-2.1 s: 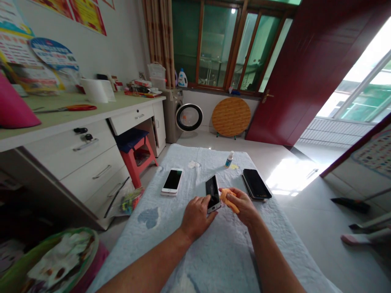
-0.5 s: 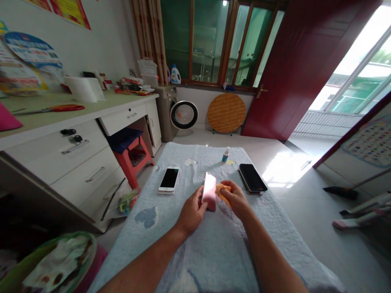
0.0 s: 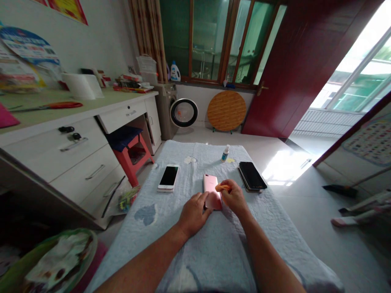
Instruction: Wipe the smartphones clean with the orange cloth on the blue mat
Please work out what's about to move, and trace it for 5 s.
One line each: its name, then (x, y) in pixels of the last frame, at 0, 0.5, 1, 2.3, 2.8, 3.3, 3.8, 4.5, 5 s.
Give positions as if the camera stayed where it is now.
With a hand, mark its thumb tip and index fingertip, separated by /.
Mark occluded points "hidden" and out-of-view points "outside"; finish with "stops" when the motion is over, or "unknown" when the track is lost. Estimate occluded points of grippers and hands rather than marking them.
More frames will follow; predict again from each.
orange cloth: (222, 188) (216, 192) (214, 194) (206, 198) (216, 208) (217, 188) (210, 175) (212, 175) (216, 187)
right hand: (223, 190)/(221, 187) (218, 194)/(214, 193) (213, 194)/(211, 195) (209, 196)/(205, 201) (220, 207)/(215, 210) (220, 188)/(216, 188) (213, 173)/(210, 176) (214, 174)/(212, 175) (221, 186)/(215, 188)

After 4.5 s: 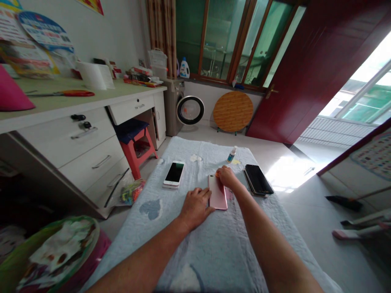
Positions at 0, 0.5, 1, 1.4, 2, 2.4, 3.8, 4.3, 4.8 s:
orange cloth: (218, 175) (222, 188) (224, 207) (220, 180) (209, 173) (208, 174) hidden (206, 179) (214, 174)
right hand: (220, 174)/(217, 176) (226, 187)/(220, 188) (229, 207)/(222, 208) (224, 179)/(220, 180) (210, 173)/(209, 174) (210, 173)/(208, 174) (207, 188)/(208, 189) (206, 179)/(206, 178) (217, 173)/(216, 174)

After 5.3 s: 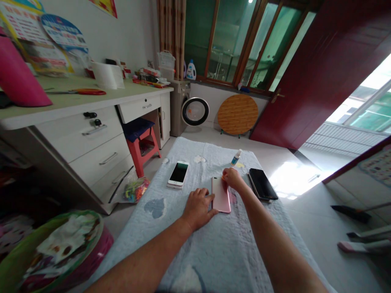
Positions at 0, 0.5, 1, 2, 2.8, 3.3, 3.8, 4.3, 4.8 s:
orange cloth: (224, 177) (219, 196) (216, 177) (213, 175) (213, 175) (219, 176) (226, 186) (228, 206) (224, 176)
right hand: (226, 176)/(224, 177) (221, 195)/(217, 196) (219, 176)/(215, 176) (216, 175)/(212, 175) (216, 174)/(213, 176) (222, 175)/(219, 178) (228, 186)/(226, 186) (230, 204)/(228, 207) (226, 177)/(224, 177)

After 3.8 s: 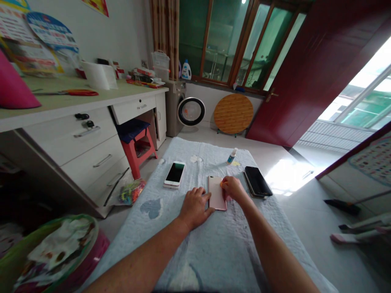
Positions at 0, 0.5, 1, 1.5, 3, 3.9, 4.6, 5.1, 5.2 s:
orange cloth: (222, 185) (225, 204) (220, 175) (206, 175) (208, 177) (206, 177) (206, 177) (219, 176) (222, 177)
right hand: (224, 185)/(222, 185) (226, 202)/(224, 205) (222, 176)/(220, 176) (208, 174)/(207, 176) (210, 176)/(207, 178) (208, 179)/(206, 180) (209, 180)/(206, 180) (221, 175)/(218, 177) (224, 176)/(221, 177)

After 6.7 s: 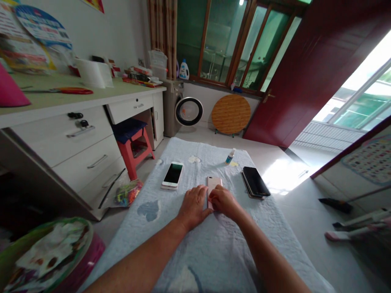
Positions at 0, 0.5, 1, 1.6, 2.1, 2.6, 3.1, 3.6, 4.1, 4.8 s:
orange cloth: (210, 198) (220, 186) (222, 190) (223, 212) (225, 216) (227, 221) (216, 209) (217, 181) (211, 205) hidden
left hand: (213, 209)/(210, 190) (213, 211)/(215, 197) (211, 203)/(215, 198) (210, 203)/(214, 198) (208, 202)/(215, 197) (204, 203)/(214, 197) (205, 202)/(215, 197) (205, 201)/(214, 193) (202, 201)/(210, 186) (198, 196)/(208, 179)
right hand: (214, 198)/(210, 200) (223, 186)/(218, 185) (223, 190)/(219, 190) (227, 213)/(221, 214) (210, 208)/(206, 209) (227, 211)/(221, 213) (220, 208)/(215, 212) (219, 181)/(216, 182) (211, 204)/(209, 208) (207, 201)/(206, 203)

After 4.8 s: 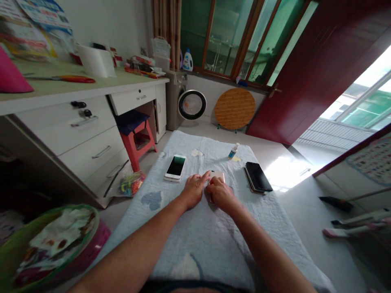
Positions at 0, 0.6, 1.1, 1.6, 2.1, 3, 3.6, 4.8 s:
pink smartphone: (218, 177) (218, 177) (218, 177) (218, 177) (218, 177) (218, 177) (233, 182) (236, 164)
orange cloth: hidden hidden hidden (210, 201) (226, 190) (239, 190) (243, 191) (243, 191)
left hand: (200, 189)/(210, 172) (213, 199)/(211, 186) (217, 201)/(212, 189) (214, 208)/(215, 185) (214, 205)/(215, 190) (216, 203)/(214, 190) (217, 201)/(215, 192) (212, 198)/(218, 181)
right hand: (209, 194)/(208, 196) (209, 185)/(209, 188) (209, 181)/(208, 184) (213, 200)/(208, 203) (228, 190)/(224, 192) (238, 186)/(237, 183) (219, 191)/(219, 191) (217, 189)/(217, 177)

